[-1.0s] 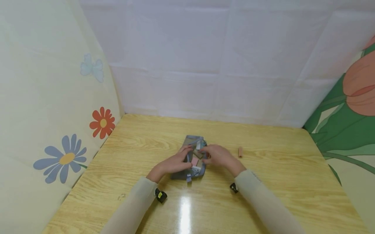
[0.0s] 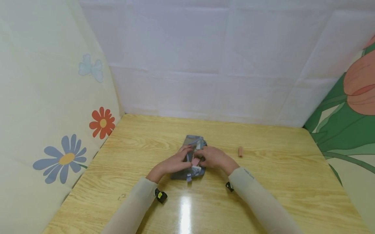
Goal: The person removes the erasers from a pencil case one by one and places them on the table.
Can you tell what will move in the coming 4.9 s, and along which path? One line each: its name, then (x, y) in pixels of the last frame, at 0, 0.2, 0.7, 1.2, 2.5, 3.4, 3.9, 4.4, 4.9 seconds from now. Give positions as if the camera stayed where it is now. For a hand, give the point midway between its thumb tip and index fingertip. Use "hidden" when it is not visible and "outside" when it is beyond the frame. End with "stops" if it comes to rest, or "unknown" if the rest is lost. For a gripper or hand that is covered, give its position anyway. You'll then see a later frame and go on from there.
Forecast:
pink eraser: (196, 162) (196, 162) (198, 162) (202, 158) (222, 150) (233, 149) (240, 149) (244, 149) (248, 149)
right hand: (190, 161) (190, 161) (192, 161) (198, 159) (218, 151) (230, 150) (235, 151) (239, 150) (242, 150)

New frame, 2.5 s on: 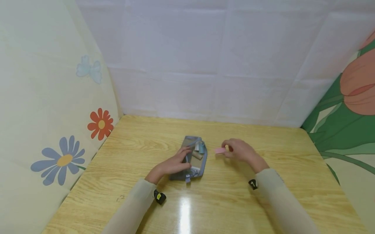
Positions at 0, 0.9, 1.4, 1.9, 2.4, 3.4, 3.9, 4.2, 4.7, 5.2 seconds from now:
pink eraser: (221, 150) (232, 149) (239, 149) (242, 149) (246, 149) (248, 151) stops
right hand: (217, 151) (229, 151) (233, 151) (238, 150) (240, 151) (243, 151) (245, 153) (245, 154) (244, 153) (241, 149)

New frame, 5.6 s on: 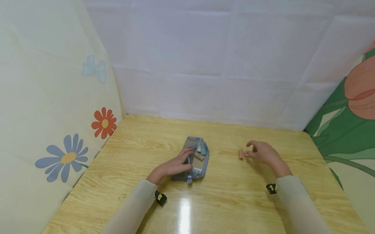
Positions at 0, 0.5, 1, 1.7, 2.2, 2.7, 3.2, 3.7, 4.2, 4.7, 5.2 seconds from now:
right hand: (240, 150) (235, 149) (226, 151) (216, 154) (210, 158) (204, 162) (198, 165) (194, 167) (193, 168) (193, 168) (194, 171)

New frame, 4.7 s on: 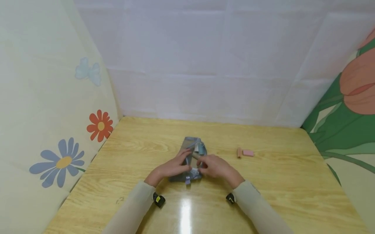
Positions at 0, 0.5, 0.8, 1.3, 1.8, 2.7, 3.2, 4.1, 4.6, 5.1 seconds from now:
white rectangular eraser: (195, 170) (195, 171) (195, 170) (195, 169) (195, 168) (195, 167) (195, 166) (201, 164) (208, 163) (214, 163)
right hand: (191, 169) (192, 171) (192, 172) (192, 170) (192, 170) (190, 167) (192, 167) (199, 166) (206, 165) (212, 165)

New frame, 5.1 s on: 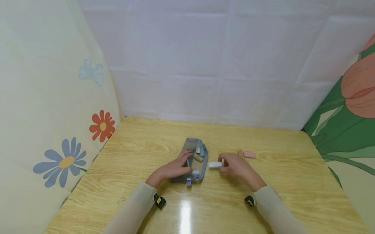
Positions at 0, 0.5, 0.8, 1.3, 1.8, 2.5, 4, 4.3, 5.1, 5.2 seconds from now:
white rectangular eraser: (216, 164) (224, 165) (230, 166) (240, 167) (246, 166) (250, 164) stops
right hand: (213, 167) (222, 168) (228, 168) (238, 169) (244, 169) (249, 166) (241, 161) (236, 160) (220, 157) (218, 157)

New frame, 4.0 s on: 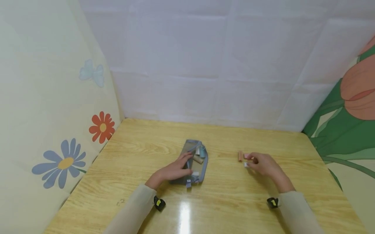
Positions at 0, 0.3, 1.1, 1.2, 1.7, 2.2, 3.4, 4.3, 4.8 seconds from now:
right hand: (241, 162) (236, 161) (219, 158) (218, 158) (209, 162) (204, 166) (195, 171) (193, 174) (192, 175)

